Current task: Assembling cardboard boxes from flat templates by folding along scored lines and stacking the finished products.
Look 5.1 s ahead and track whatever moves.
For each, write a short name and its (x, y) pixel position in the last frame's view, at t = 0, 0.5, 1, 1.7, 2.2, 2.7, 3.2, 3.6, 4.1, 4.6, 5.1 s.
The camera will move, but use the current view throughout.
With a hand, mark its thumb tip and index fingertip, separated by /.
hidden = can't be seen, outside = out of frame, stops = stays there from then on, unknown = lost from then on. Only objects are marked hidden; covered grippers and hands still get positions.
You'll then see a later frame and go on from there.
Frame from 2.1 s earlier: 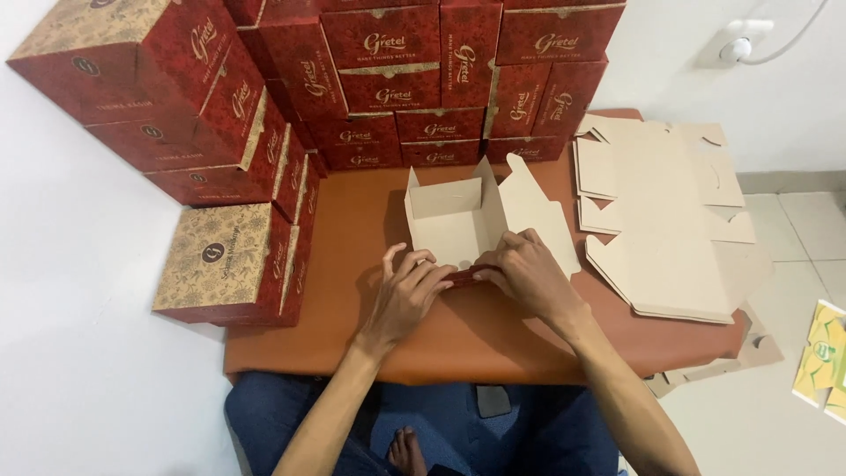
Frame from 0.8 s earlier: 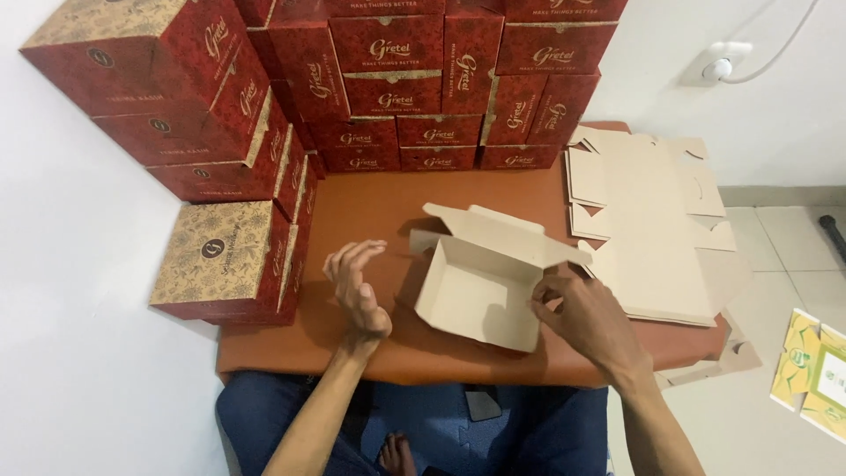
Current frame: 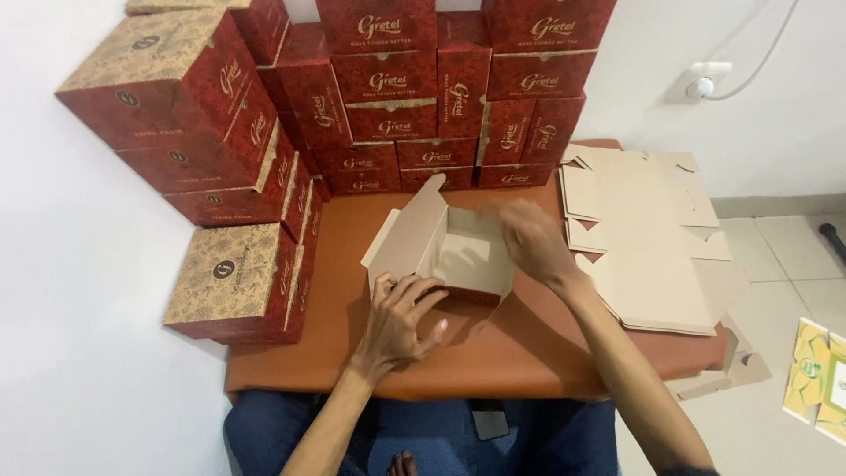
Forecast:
red and tan cardboard box: (449, 254) (464, 248) (467, 252) (458, 257) (456, 256) (456, 257) (457, 255) (456, 255) (454, 255) (454, 262) (458, 272)
left hand: (448, 320)/(444, 297) (462, 320)/(460, 298) (461, 312)/(461, 301) (429, 324)/(431, 324) (434, 319)/(435, 317) (438, 303)/(444, 300) (443, 291)/(448, 284) (453, 292)/(444, 290) (455, 292)/(453, 291) (450, 303)/(448, 301) (409, 286)/(424, 288)
right hand: (504, 218)/(497, 227) (495, 296)/(504, 290) (485, 297)/(499, 288) (498, 288)/(495, 282) (491, 297)/(494, 283) (489, 304)/(495, 290) (483, 306)/(486, 285) (483, 309)/(485, 286) (482, 309)/(480, 286) (463, 321)/(469, 302) (518, 289)/(522, 279)

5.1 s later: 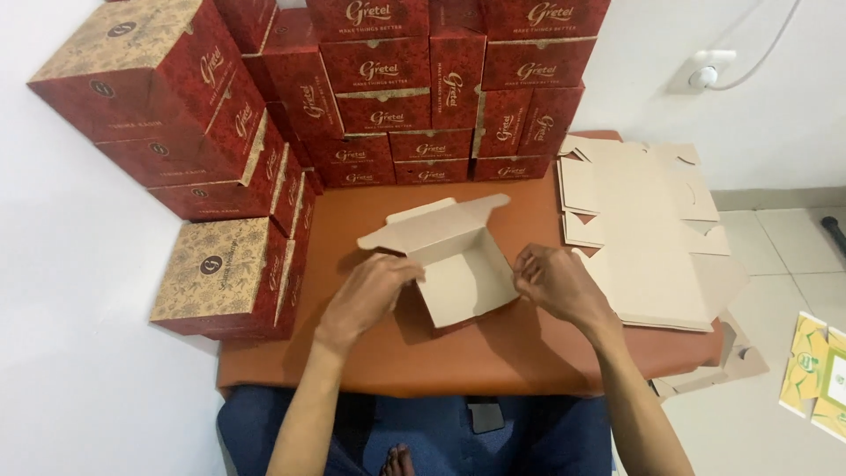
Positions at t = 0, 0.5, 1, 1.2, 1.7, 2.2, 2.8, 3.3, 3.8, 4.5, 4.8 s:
red and tan cardboard box: (452, 267) (461, 271) (466, 267) (467, 274) (466, 280) (469, 282) (469, 284) (463, 283) stops
left hand: (402, 281)/(418, 284) (381, 234)/(385, 223) (400, 257)/(391, 219) (402, 269)/(413, 224) (415, 275)/(419, 271) (415, 310)/(419, 246) (429, 344)/(422, 263) (425, 319)/(443, 290) (426, 322)/(442, 295) (435, 324)/(449, 299) (432, 337)/(450, 298)
right hand: (512, 284)/(517, 274) (519, 211)/(520, 210) (528, 258)/(541, 230) (526, 271)/(533, 234) (515, 281)/(526, 250) (520, 298)/(507, 245) (514, 313)/(493, 264) (499, 312)/(486, 287) (503, 318)/(488, 297) (499, 314)/(484, 302) (499, 325)/(487, 300)

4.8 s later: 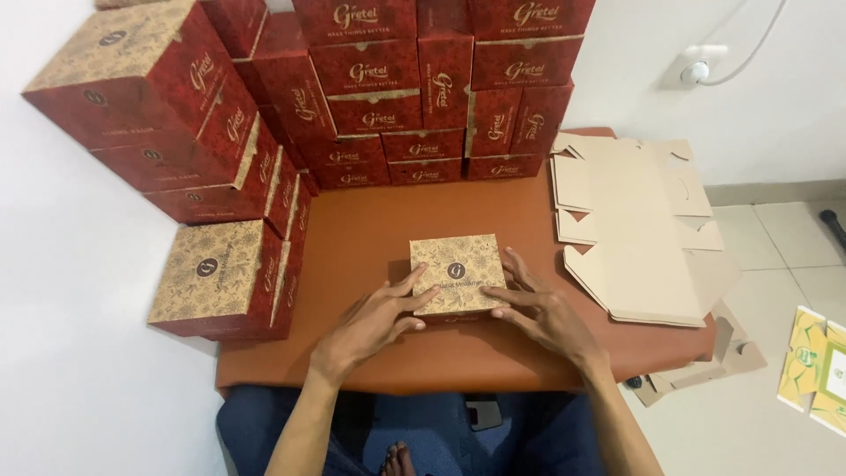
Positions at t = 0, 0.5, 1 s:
red and tan cardboard box: (457, 276) (414, 251) (191, 254)
left hand: (428, 329)/(445, 290) (387, 317)/(400, 283) (232, 318)/(210, 293)
right hand: (494, 315)/(482, 291) (474, 278)/(457, 251) (272, 227)/(242, 216)

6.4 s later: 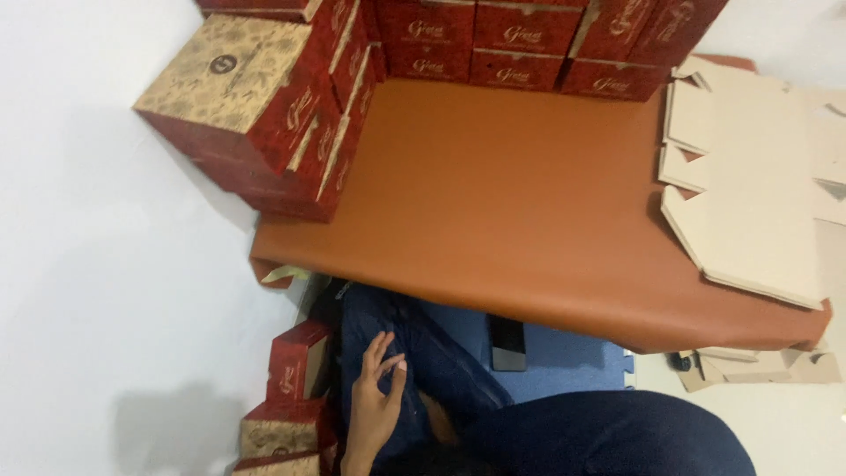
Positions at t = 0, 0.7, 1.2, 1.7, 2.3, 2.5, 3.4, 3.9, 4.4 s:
flat cardboard box template: (764, 178) (764, 178) (764, 178) (790, 180) outside outside (522, 227) (522, 208) (526, 201)
left hand: (404, 365)/(384, 336) (460, 332)/(455, 324) (462, 335)/(451, 333) (469, 341)/(465, 336) (459, 349)/(464, 341) (454, 373)/(459, 358) (435, 267)/(424, 218) (435, 225)/(417, 180) (489, 314)/(459, 252)

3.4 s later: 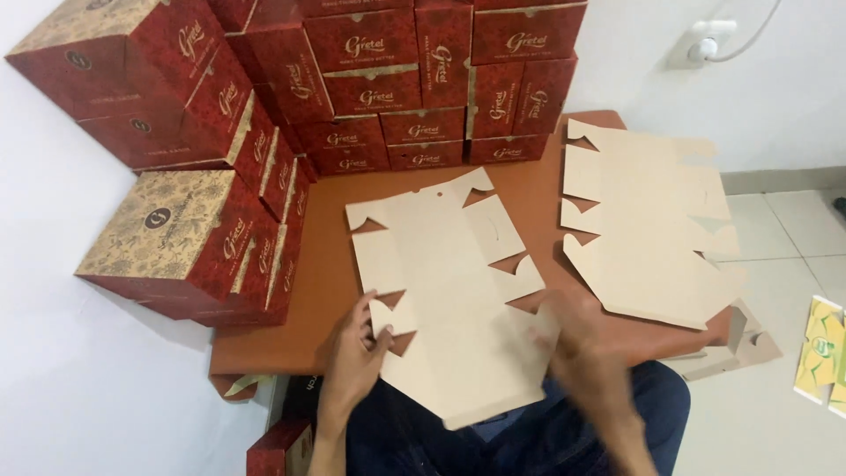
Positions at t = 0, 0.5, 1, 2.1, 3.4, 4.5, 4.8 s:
flat cardboard box template: (452, 294) (452, 274) (452, 269) (453, 269) (451, 267) stops
left hand: (391, 336)/(374, 292) (385, 297)/(362, 260) (447, 371)/(412, 318) (461, 374)/(443, 326) (442, 393)/(431, 356) (456, 374)/(438, 348) (457, 376)/(444, 353)
right hand: (536, 345)/(540, 302) (585, 307)/(594, 280) (530, 348)/(555, 302) (489, 352)/(481, 331) (486, 390)/(489, 337) (509, 298)/(534, 257) (483, 299)/(481, 272)

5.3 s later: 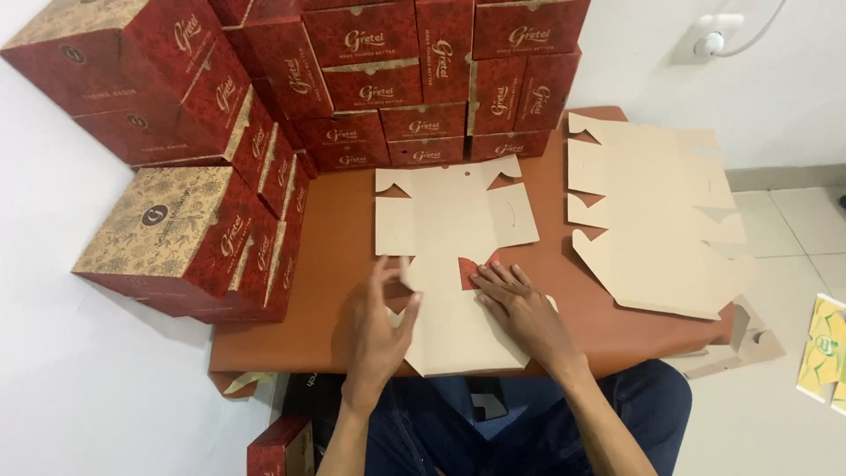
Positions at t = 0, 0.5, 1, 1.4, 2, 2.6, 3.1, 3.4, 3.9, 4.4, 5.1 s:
flat cardboard box template: (455, 267) (457, 266) (460, 267) (456, 281) (461, 253) (452, 242) (451, 250) (450, 246) (450, 248) (456, 244) (461, 258)
left hand: (425, 295)/(391, 258) (462, 311)/(450, 280) (428, 303)/(410, 283) (423, 418)/(419, 316) (399, 250)/(389, 236) (435, 252)/(412, 222) (443, 271)/(433, 237) (445, 268)/(430, 234) (447, 269)/(431, 234) (429, 257)/(397, 214) (413, 241)/(401, 229)
right hand: (478, 298)/(473, 279) (481, 298)/(472, 283) (513, 304)/(527, 277) (529, 413)/(509, 304) (521, 222)/(531, 222) (475, 232)/(488, 208) (466, 252)/(469, 222) (464, 254)/(471, 218) (458, 273)/(469, 219) (486, 258)/(495, 187) (505, 227)/(506, 205)

